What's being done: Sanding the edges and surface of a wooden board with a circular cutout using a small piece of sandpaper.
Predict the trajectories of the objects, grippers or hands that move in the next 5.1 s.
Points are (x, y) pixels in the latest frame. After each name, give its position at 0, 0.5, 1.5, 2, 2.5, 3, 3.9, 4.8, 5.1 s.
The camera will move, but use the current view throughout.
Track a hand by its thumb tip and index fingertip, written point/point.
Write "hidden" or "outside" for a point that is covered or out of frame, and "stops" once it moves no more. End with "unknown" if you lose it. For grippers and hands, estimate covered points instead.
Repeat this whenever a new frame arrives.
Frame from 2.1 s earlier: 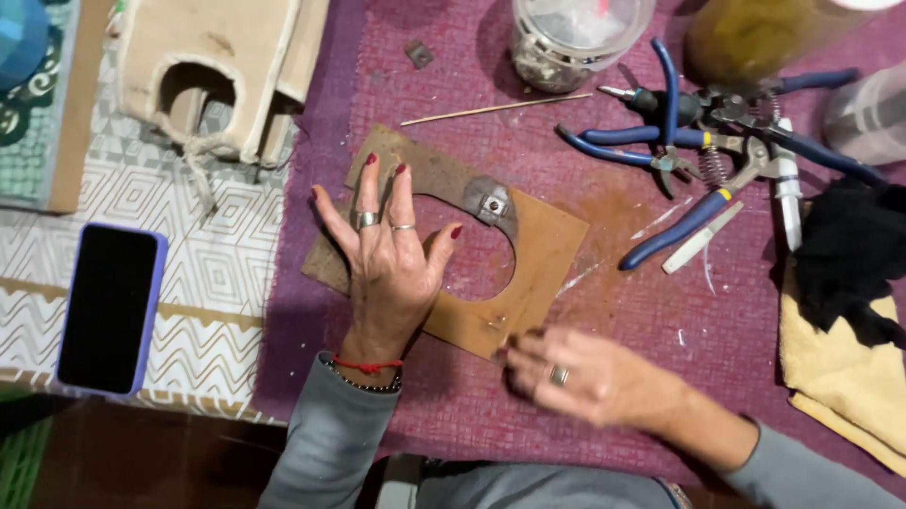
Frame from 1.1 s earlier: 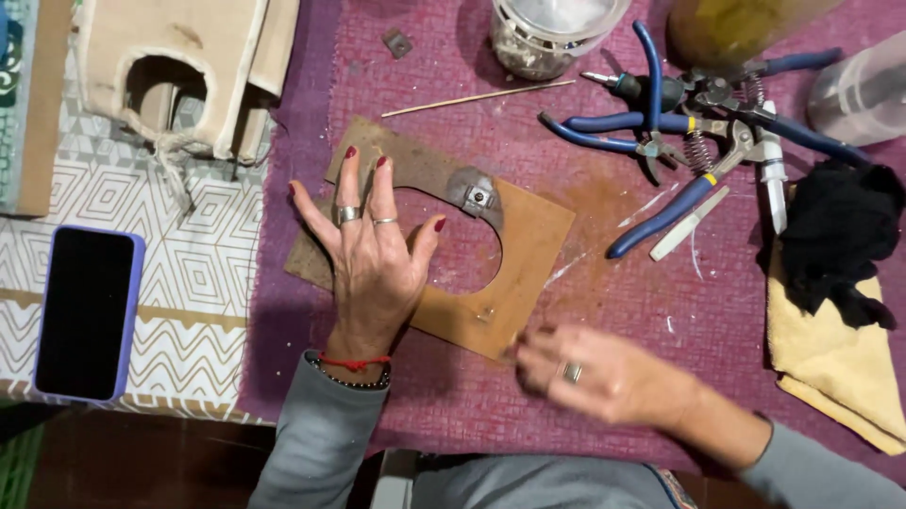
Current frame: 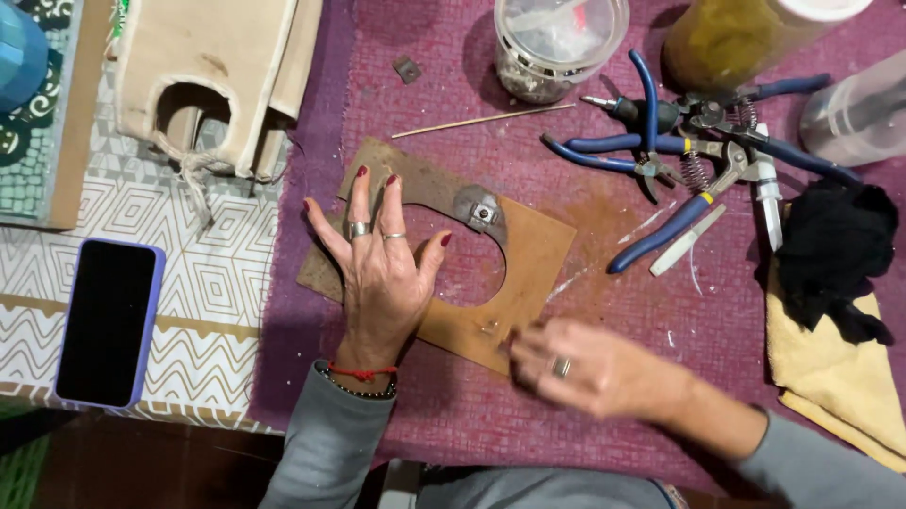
brown board with oval cutout: (439, 257) (438, 256) (438, 261) (439, 266) (440, 264) (444, 262) (457, 250) (459, 279) (428, 274)
small piece of sandpaper: (507, 346) (514, 315) (501, 315) (496, 303) (497, 314) (549, 270) (640, 265) (657, 279) (659, 281)
left hand: (446, 233)/(396, 183) (446, 234)/(396, 181) (445, 235)/(394, 182) (421, 228)/(395, 183) (410, 225)/(392, 178) (418, 233)/(403, 182) (471, 283)/(466, 232) (470, 373)/(483, 294) (438, 349)/(419, 300)
right hand: (533, 364)/(517, 355) (542, 336)/(517, 325) (531, 340)/(512, 323) (515, 334)/(499, 321) (522, 344)/(507, 330) (576, 313)/(556, 283) (646, 320)/(646, 278) (670, 300)/(659, 283) (677, 301)/(664, 283)

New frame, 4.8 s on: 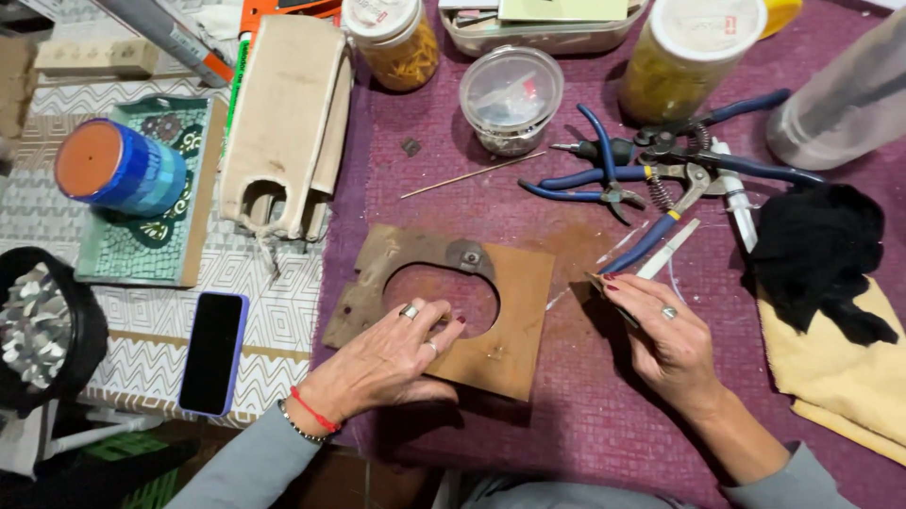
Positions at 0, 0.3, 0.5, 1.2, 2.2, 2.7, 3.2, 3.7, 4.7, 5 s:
brown board with oval cutout: (442, 308) (413, 306) (379, 293) (376, 266) (468, 334) (470, 289) (432, 290) (437, 315) (442, 317) (435, 317)
small piece of sandpaper: (602, 287) (601, 288) (598, 287) (604, 291) (536, 291) (536, 265) (534, 367) (629, 343) (517, 363) (489, 337)
left hand: (460, 390)/(461, 318) (426, 367)/(407, 327) (392, 327)/(360, 304) (387, 294)/(385, 285) (425, 304)/(441, 298) (331, 292)/(341, 275) (337, 327)/(341, 296) (353, 280)/(376, 247) (384, 274)/(368, 236) (369, 252)/(348, 217)
right hand: (619, 305)/(602, 290) (622, 304)/(605, 290) (616, 320)/(604, 290) (628, 330)/(616, 296) (551, 288)/(535, 270) (543, 272)/(521, 249) (548, 368)/(520, 334) (627, 356)/(632, 324) (544, 394)/(529, 373) (508, 379)/(490, 347)

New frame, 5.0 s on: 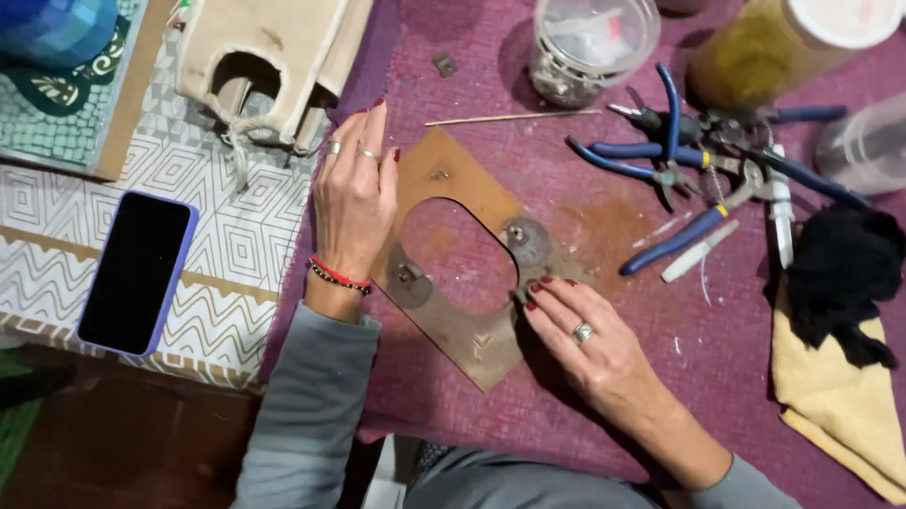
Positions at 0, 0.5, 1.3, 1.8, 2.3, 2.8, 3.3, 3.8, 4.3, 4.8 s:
brown board with oval cutout: (457, 256) (459, 255) (471, 259) (468, 256) (469, 258) (474, 258) stops
small piece of sandpaper: (524, 293) (508, 321) (513, 329) (513, 308) (520, 333) (518, 313) (536, 307) (543, 271) (550, 280) (546, 296)
right hand: (537, 341)/(524, 304) (534, 382)/(507, 337) (529, 395)/(511, 341) (533, 367)/(512, 319) (534, 392)/(516, 349) (529, 372)/(512, 324) (535, 372)/(532, 320) (534, 327)/(535, 276) (540, 340)/(541, 288) (539, 360)/(539, 301)

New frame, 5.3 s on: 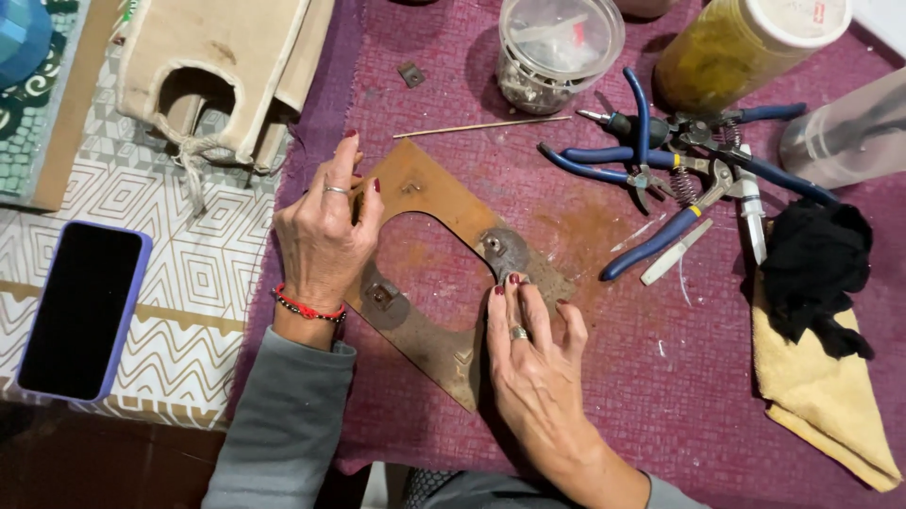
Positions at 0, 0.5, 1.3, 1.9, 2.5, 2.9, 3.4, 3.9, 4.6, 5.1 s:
small piece of sandpaper: (510, 280) (506, 286) (507, 305) (513, 286) (521, 306) (519, 292) (512, 303) (507, 322) (534, 356) (509, 360)
right hand: (494, 338)/(501, 284) (496, 349)/(496, 293) (503, 355)/(500, 314) (503, 346)/(506, 291) (513, 365)/(514, 315) (507, 348)/(512, 297) (505, 365)/(502, 313) (510, 383)/(505, 334) (580, 397)/(553, 374) (517, 427)/(499, 381)

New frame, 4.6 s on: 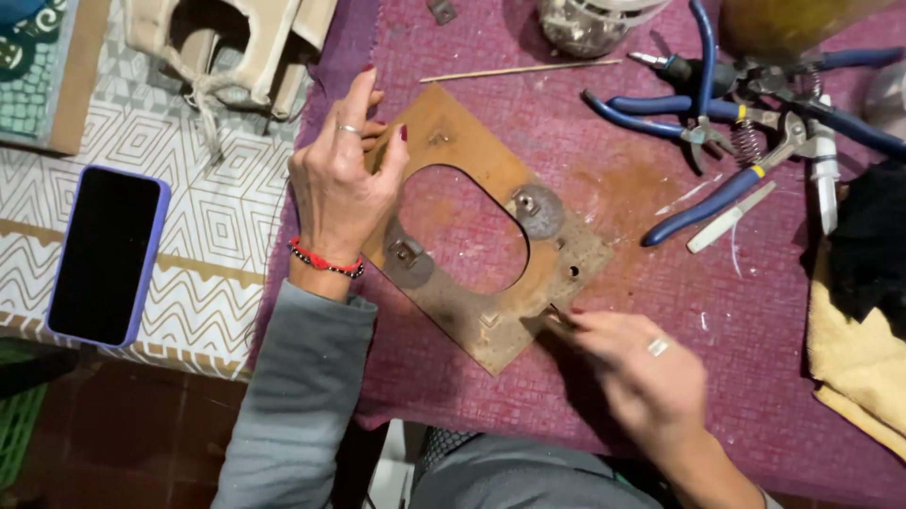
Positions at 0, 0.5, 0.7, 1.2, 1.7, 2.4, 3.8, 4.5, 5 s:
small piece of sandpaper: (558, 318) (531, 321) (528, 322) (509, 340) (508, 346) (505, 340) (470, 370) (496, 339) (474, 353)
right hand: (605, 363)/(578, 338) (535, 389)/(520, 342) (537, 383)/(521, 342) (530, 398)/(512, 358) (525, 400)/(509, 372) (519, 389)/(507, 360) (485, 424)/(475, 401) (505, 382)/(504, 371) (480, 408)/(476, 383)

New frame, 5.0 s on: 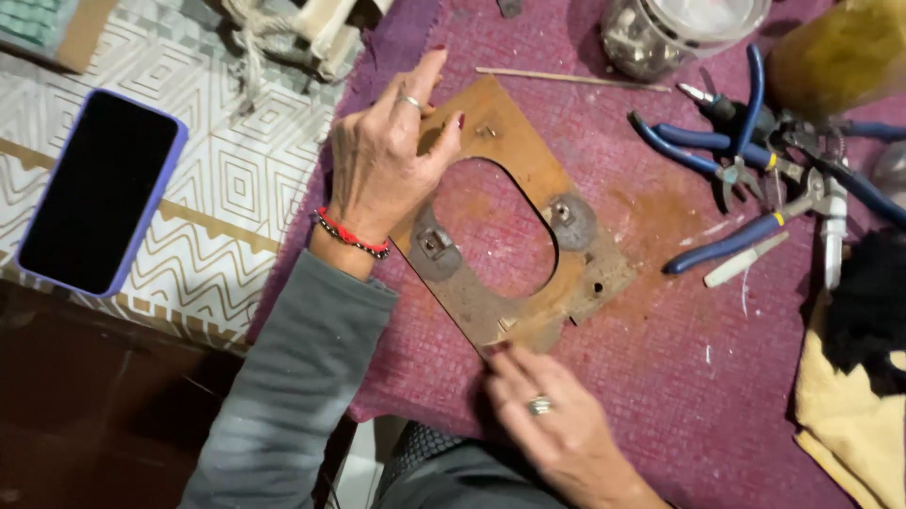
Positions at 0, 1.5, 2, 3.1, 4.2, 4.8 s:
small piece of sandpaper: (494, 351) (554, 346) (551, 331) (565, 320) (499, 376) (516, 361)
right hand: (495, 407)/(494, 382) (556, 395)/(553, 372) (554, 372)/(550, 348) (565, 362)/(563, 342) (512, 431)/(501, 400) (523, 413)/(516, 389)

